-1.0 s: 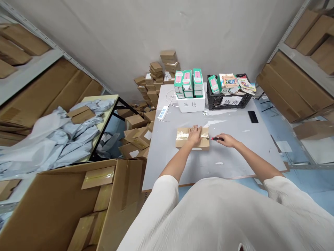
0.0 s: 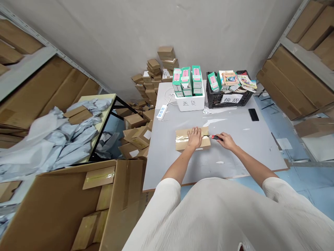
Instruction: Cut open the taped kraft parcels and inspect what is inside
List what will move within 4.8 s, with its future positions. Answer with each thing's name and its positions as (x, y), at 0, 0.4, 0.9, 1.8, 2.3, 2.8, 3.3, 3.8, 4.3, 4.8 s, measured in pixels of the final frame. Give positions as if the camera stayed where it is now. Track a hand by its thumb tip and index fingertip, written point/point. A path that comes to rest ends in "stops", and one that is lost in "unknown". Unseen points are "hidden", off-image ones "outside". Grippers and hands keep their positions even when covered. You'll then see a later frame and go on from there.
red and black utility knife: (216, 137) (216, 137) (216, 137) (217, 138) (216, 137) (221, 128) (229, 138) (234, 141) stops
left hand: (202, 135)/(201, 129) (202, 135)/(200, 129) (201, 136)/(200, 130) (201, 136)/(200, 129) (201, 136)/(200, 129) (201, 136)/(200, 130) (201, 140)/(199, 131) (200, 140)/(198, 132) (192, 143)/(192, 135) (185, 145)/(182, 141)
right hand: (217, 140)/(215, 136) (218, 139)/(215, 136) (217, 139)/(214, 136) (217, 141)/(213, 136) (216, 139)/(213, 136) (222, 133)/(220, 128) (229, 142)/(230, 140) (231, 144)/(235, 143) (207, 138)/(204, 131) (207, 136)/(204, 132)

